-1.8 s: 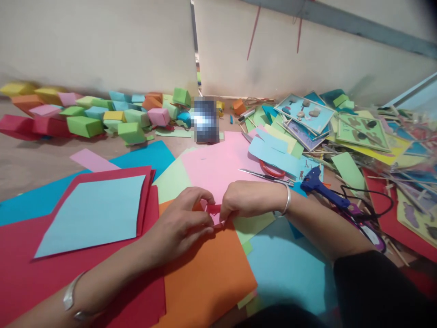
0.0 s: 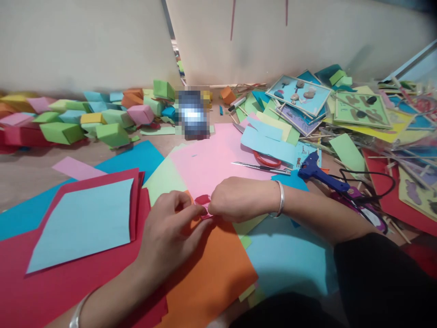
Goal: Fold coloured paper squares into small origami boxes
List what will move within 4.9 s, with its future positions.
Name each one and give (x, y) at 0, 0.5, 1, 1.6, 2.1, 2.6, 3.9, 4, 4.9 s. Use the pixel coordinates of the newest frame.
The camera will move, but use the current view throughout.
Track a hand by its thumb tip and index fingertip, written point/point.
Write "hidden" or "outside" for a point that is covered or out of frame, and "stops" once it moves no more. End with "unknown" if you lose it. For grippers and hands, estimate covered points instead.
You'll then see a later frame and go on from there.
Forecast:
pink origami box: (204, 206) (204, 206) (206, 172) (161, 145) stops
light blue paper square: (87, 223) (87, 223) (87, 223) (87, 223) (91, 226) (94, 240) (189, 189) (191, 187) (187, 188)
red paper square: (104, 179) (104, 179) (104, 179) (104, 179) (98, 181) (81, 197) (87, 210) stops
left hand: (210, 215)/(206, 214) (208, 218)/(202, 229) (207, 220)/(204, 223) (218, 235)/(213, 244) (218, 235)/(213, 246) (213, 238)/(212, 247) (184, 191)/(183, 174) (184, 191)/(184, 173) (180, 186)/(169, 155)
right hand: (217, 212)/(219, 218) (214, 210)/(213, 216) (205, 178)/(212, 182) (153, 150)/(145, 145) (129, 207)/(140, 207) (140, 204)/(142, 210) (205, 190)/(204, 188) (204, 189)/(204, 188) (208, 183)/(212, 190)

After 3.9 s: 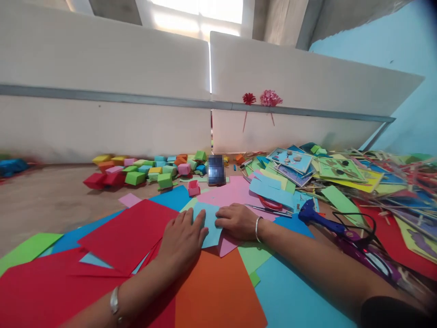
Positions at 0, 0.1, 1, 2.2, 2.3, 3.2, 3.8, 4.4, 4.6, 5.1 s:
light blue paper square: (207, 223) (208, 222) (208, 219) (215, 226) (215, 227) (224, 217) (225, 225) (230, 231) (234, 231) (236, 229)
left hand: (202, 225)/(203, 211) (202, 225)/(204, 210) (205, 215)/(200, 193) (212, 225)/(209, 228) (213, 225)/(208, 229) (213, 223)/(208, 231) (215, 230)/(210, 226) (211, 241)/(219, 240) (216, 237)/(228, 232) (224, 246)/(230, 239)
right hand: (219, 225)/(218, 225) (218, 224)/(218, 225) (223, 217)/(226, 224) (219, 210)/(219, 214) (221, 210)/(219, 214) (230, 197)/(228, 200) (226, 206)/(225, 206) (226, 217)/(227, 217) stops

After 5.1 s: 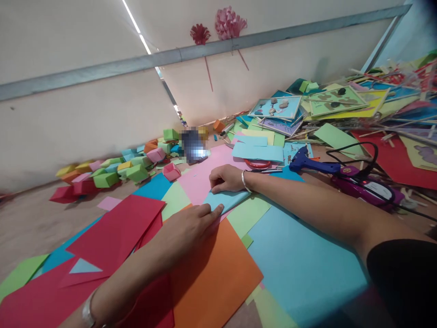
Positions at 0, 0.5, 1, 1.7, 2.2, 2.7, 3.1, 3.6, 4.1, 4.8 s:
light blue paper square: (225, 200) (228, 198) (229, 198) (228, 196) (223, 198) (216, 202) (210, 205) (211, 202) (207, 211) (200, 176)
left hand: (211, 220)/(221, 211) (219, 218)/(223, 224) (224, 215)/(232, 212) (241, 211)/(247, 198) (243, 220)/(242, 200) (234, 228)/(234, 204) (223, 235)/(224, 211) (229, 230)/(224, 213) (182, 258)/(176, 271) (177, 190)/(173, 183)
right hand: (213, 192)/(215, 190) (213, 191)/(214, 191) (212, 191)/(214, 190) (213, 191)/(215, 191) (214, 191)/(212, 191) (210, 187)/(210, 189) (209, 188)/(210, 189) (204, 187)/(207, 186) (206, 188)/(207, 188) (210, 155)/(214, 164)

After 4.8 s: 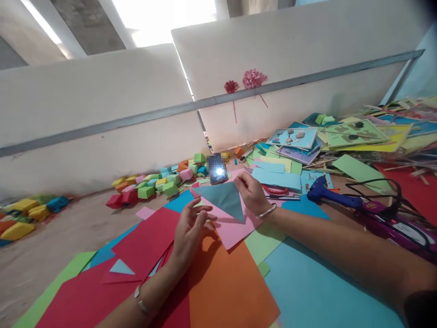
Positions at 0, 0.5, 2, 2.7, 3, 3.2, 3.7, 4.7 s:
light blue paper square: (224, 198) (210, 222) (218, 207) (212, 203) (213, 205) (214, 203) (214, 205) (211, 205)
right hand: (234, 180)/(236, 187) (219, 214)/(218, 204) (230, 191)/(229, 176) (226, 199)/(218, 185) (224, 207)/(217, 193) (226, 202)/(220, 192) (226, 197)/(225, 196) (227, 199)/(226, 202)

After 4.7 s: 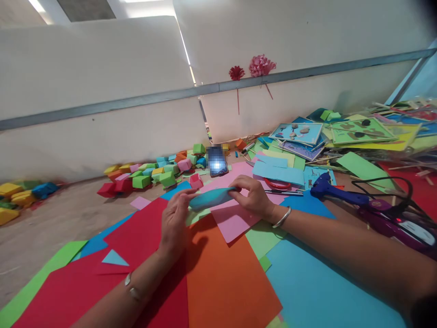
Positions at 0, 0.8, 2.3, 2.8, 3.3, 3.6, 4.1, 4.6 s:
light blue paper square: (212, 198) (218, 205) (222, 217) (223, 218) (225, 216) (229, 215) (225, 219) (227, 219)
right hand: (229, 192)/(228, 195) (229, 190)/(230, 193) (235, 197)/(234, 200) (234, 198)/(235, 201) (233, 198)/(234, 200) (232, 198)/(234, 199) (232, 198)/(234, 199) (232, 199)/(231, 188)

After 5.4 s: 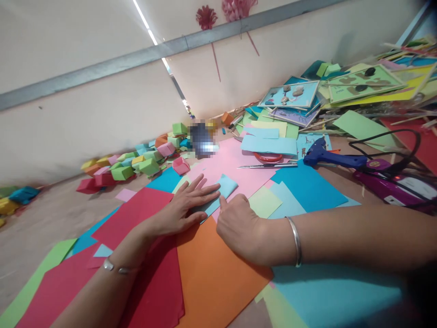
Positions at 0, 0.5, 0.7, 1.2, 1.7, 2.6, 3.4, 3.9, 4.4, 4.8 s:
light blue paper square: (220, 193) (220, 193) (218, 196) (219, 196) (219, 194) (216, 196) (197, 174) (187, 200) (194, 191) (195, 178)
left hand: (209, 213)/(221, 194) (209, 213)/(221, 195) (209, 212)/(222, 194) (205, 208)/(221, 195) (205, 209)/(221, 196) (205, 204)/(217, 188) (179, 189)/(180, 169) (184, 190)/(191, 182) (188, 189)/(186, 181) (181, 181)/(187, 170)
right hand: (231, 226)/(228, 226) (248, 210)/(243, 212) (242, 217)/(231, 217) (233, 230)/(213, 221) (219, 237)/(206, 233) (233, 173)/(227, 175) (212, 170)/(214, 182) (205, 182)/(205, 188) (210, 180)/(213, 186) (220, 177)/(222, 178)

